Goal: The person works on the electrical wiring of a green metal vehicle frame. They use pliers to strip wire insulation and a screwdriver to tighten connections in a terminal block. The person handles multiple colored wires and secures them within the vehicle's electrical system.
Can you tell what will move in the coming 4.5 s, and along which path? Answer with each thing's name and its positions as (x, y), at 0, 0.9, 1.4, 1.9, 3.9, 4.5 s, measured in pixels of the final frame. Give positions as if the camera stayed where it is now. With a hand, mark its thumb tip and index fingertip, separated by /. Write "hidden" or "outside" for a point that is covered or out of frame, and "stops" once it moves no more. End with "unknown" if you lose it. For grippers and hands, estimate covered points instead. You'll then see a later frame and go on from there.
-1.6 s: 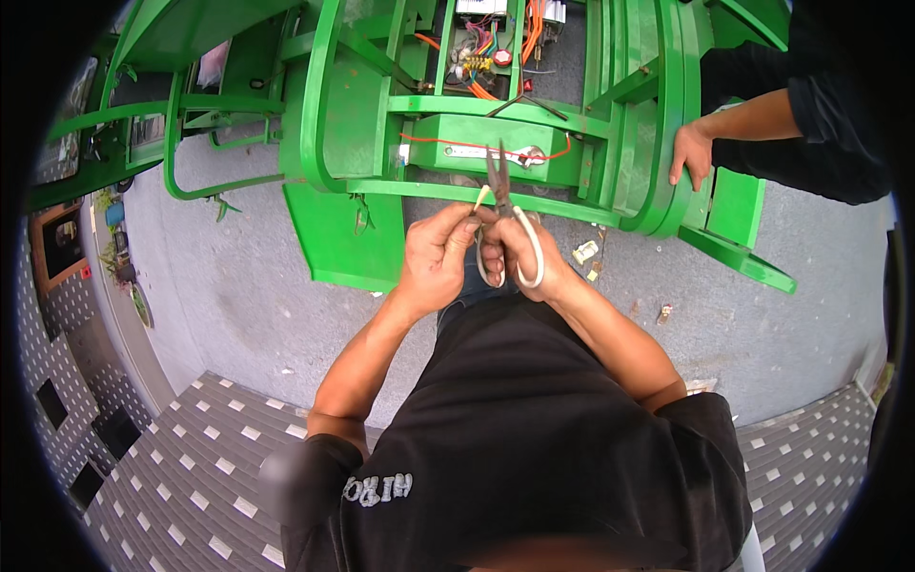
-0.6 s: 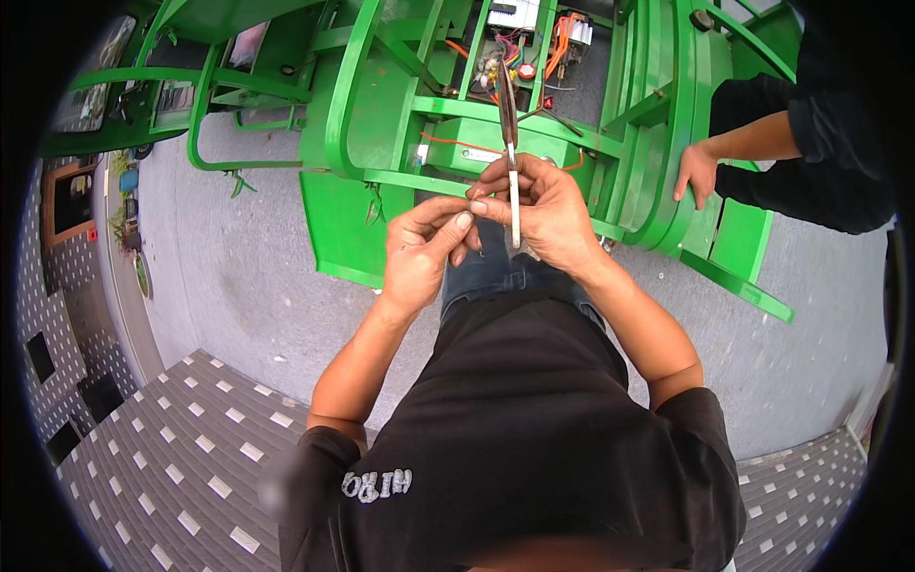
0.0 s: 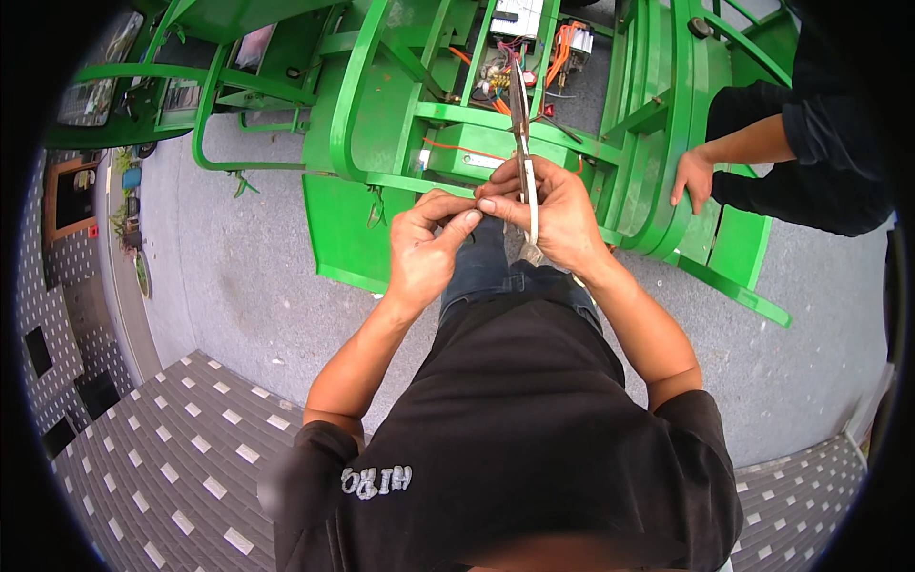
white-handled scissors: (525, 154) (532, 152) (532, 153) (530, 151) (501, 146) (498, 141)
black wire with stripped end: (473, 233) (491, 234) (497, 221) (500, 222) (366, 193) (386, 204)
left hand: (478, 216)/(480, 206) (475, 203)/(480, 194) (474, 195)/(478, 184) (465, 186)/(467, 179) (325, 219)/(328, 222) (391, 166)/(396, 167)
right hand: (483, 203)/(491, 177) (480, 189)/(496, 175) (482, 185)/(501, 173) (485, 177)/(496, 168) (515, 152)/(517, 147) (407, 180)/(390, 151)

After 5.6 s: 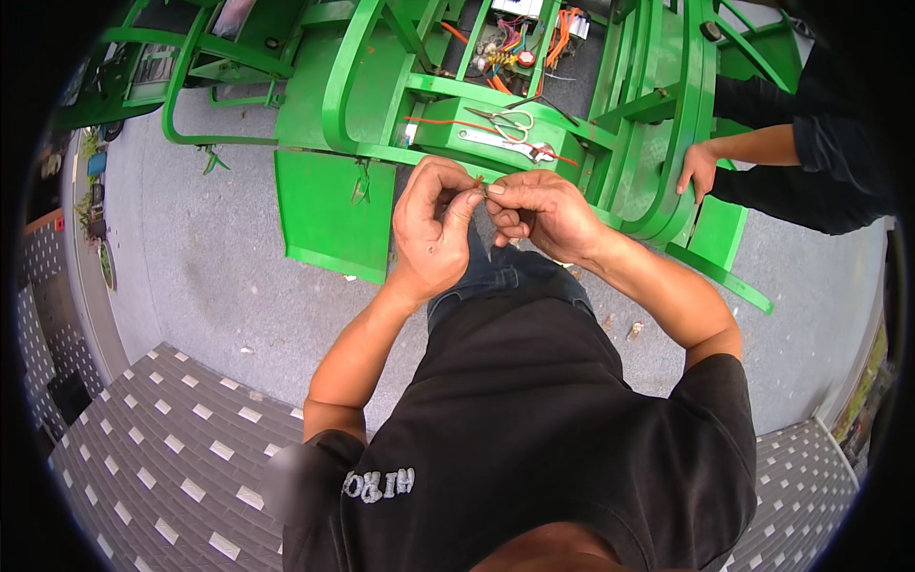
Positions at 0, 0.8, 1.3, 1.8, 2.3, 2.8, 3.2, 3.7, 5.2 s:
black wire with stripped end: (480, 192) (470, 184) (485, 192) (378, 183) (497, 133) (497, 137) (500, 155) (495, 159) (441, 81)
left hand: (471, 187)/(468, 186) (467, 174)/(469, 173) (481, 182)/(496, 177) (489, 158)/(491, 143) (499, 144)/(500, 130) (494, 145)/(495, 135) (491, 152)/(493, 145) (488, 160)/(489, 155) (434, 84)/(435, 79)
right hand: (488, 200)/(492, 197) (498, 195)/(502, 160) (514, 166)/(513, 156) (546, 147)/(534, 96) (524, 133)/(526, 130) (521, 154)/(527, 119) (514, 159)/(523, 161) (511, 164)/(517, 157) (453, 87)/(461, 88)

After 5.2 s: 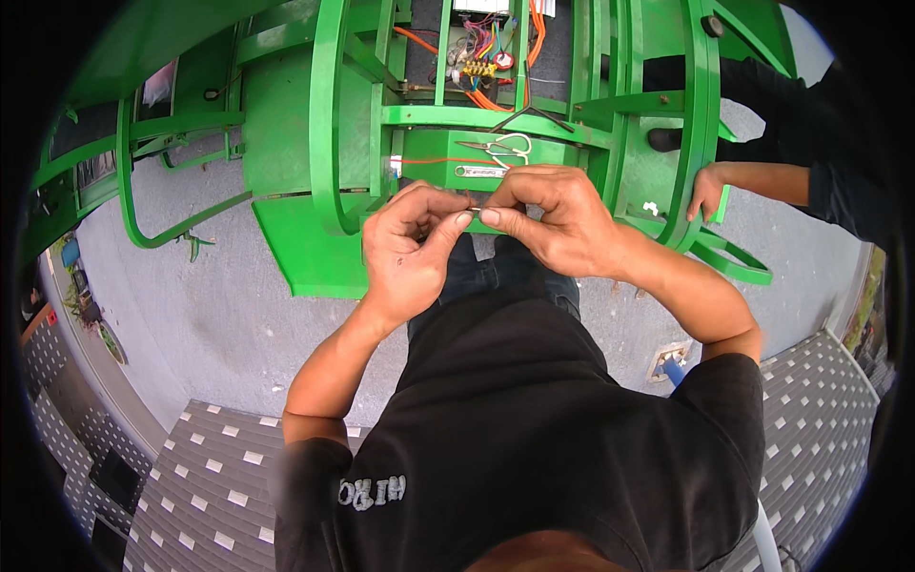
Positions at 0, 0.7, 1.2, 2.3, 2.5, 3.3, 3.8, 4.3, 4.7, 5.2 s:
black wire with stripped end: (472, 212) (508, 107) (453, 118) (447, 157) (444, 163) (433, 213) (449, 200) (463, 188) (474, 179) (473, 172)
left hand: (464, 215)/(465, 209) (499, 104)/(498, 98) outside/(506, 4) (474, 77)/(475, 76) (478, 78)/(478, 77) (487, 79)/(486, 76) (489, 80)/(489, 77) (491, 81)/(490, 79) (493, 78)/(488, 79) (492, 81)/(486, 86)
right hand: (490, 224)/(496, 216) (530, 123)/(516, 63) (532, 12)/outside (443, 157)/(456, 161) (493, 80)/(499, 79) (497, 69)/(496, 66) (500, 67)/(500, 69) (496, 66)/(499, 65) stops

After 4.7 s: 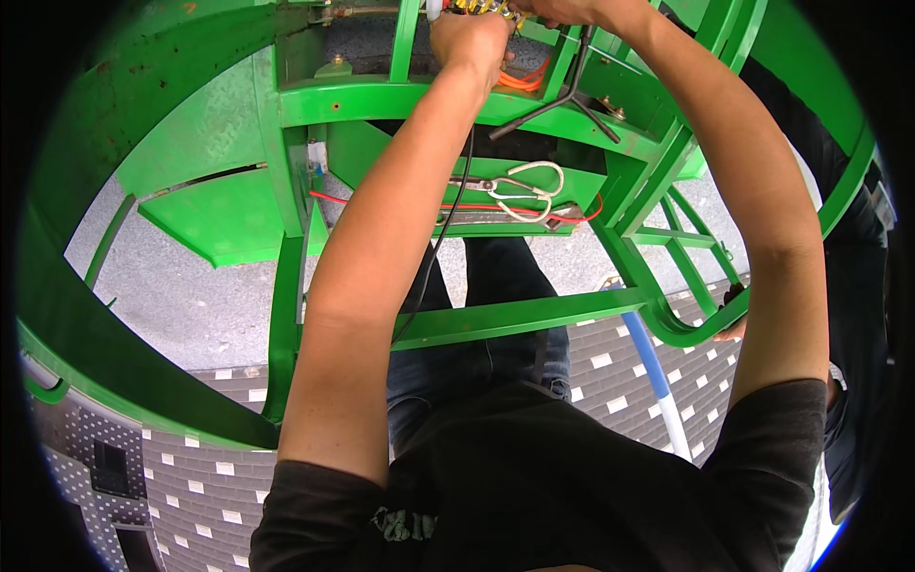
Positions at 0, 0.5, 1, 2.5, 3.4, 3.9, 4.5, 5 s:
black wire with stripped end: (455, 207) (452, 192) (459, 191) (453, 194) (451, 190) (451, 194) (456, 192) (467, 190)
right hand: (520, 3)/outside (518, 4)/outside (516, 3)/outside (542, 17)/outside (544, 12)/(541, 3) (541, 10)/outside (528, 20)/(548, 12) (529, 20)/(551, 15)

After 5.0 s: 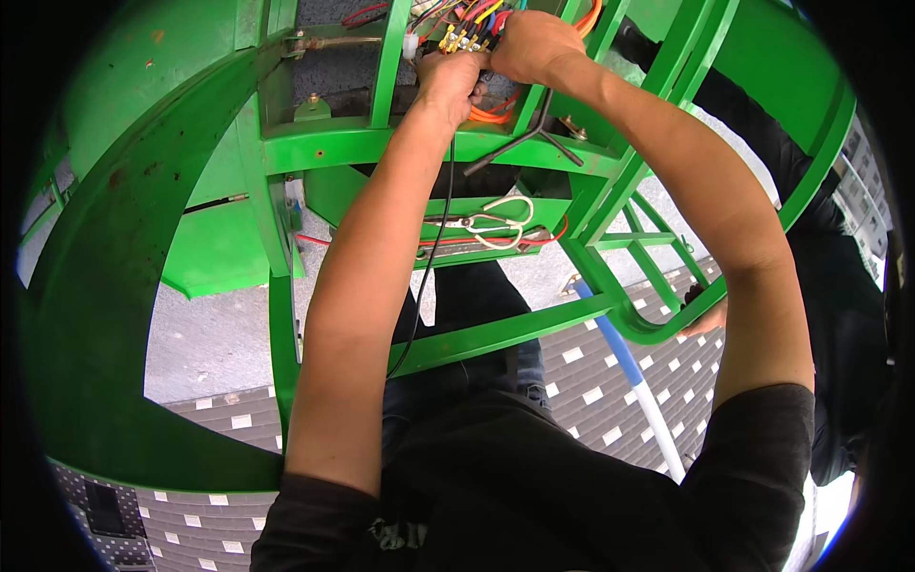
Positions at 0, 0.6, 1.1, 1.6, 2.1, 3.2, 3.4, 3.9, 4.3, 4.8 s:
right hand: (501, 56)/(521, 48) (502, 58)/(499, 59) (509, 47)/(509, 47) (524, 70)/(533, 80) (518, 57)/(514, 51) (523, 57)/(532, 55) (525, 53)/(514, 38) (505, 47)/(510, 42) (494, 48)/(515, 50) (504, 41)/(501, 33)

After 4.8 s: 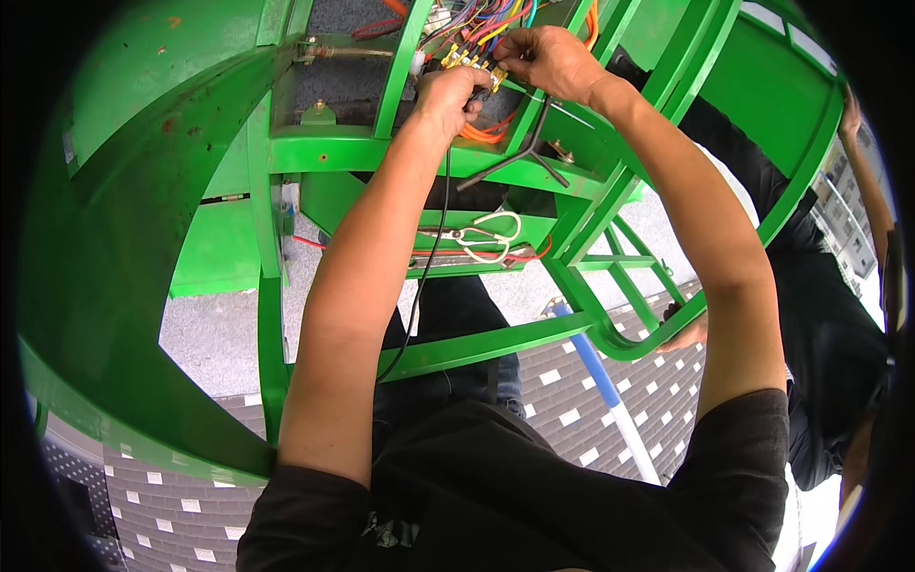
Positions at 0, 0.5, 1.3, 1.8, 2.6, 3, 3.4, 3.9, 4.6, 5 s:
black wire with stripped end: (437, 236) (437, 237) (437, 237) (436, 239) (436, 237) (434, 236) (431, 235) (433, 228) (435, 206) (440, 195)
right hand: (505, 65)/(502, 56) (500, 76)/(501, 65) (514, 72)/(519, 65) (502, 72)/(512, 73) (491, 70)/(495, 75) (542, 35)/(546, 40) (513, 56)/(514, 61) (493, 50)/(499, 60) (487, 62)/(497, 62) (520, 30)/(526, 30)

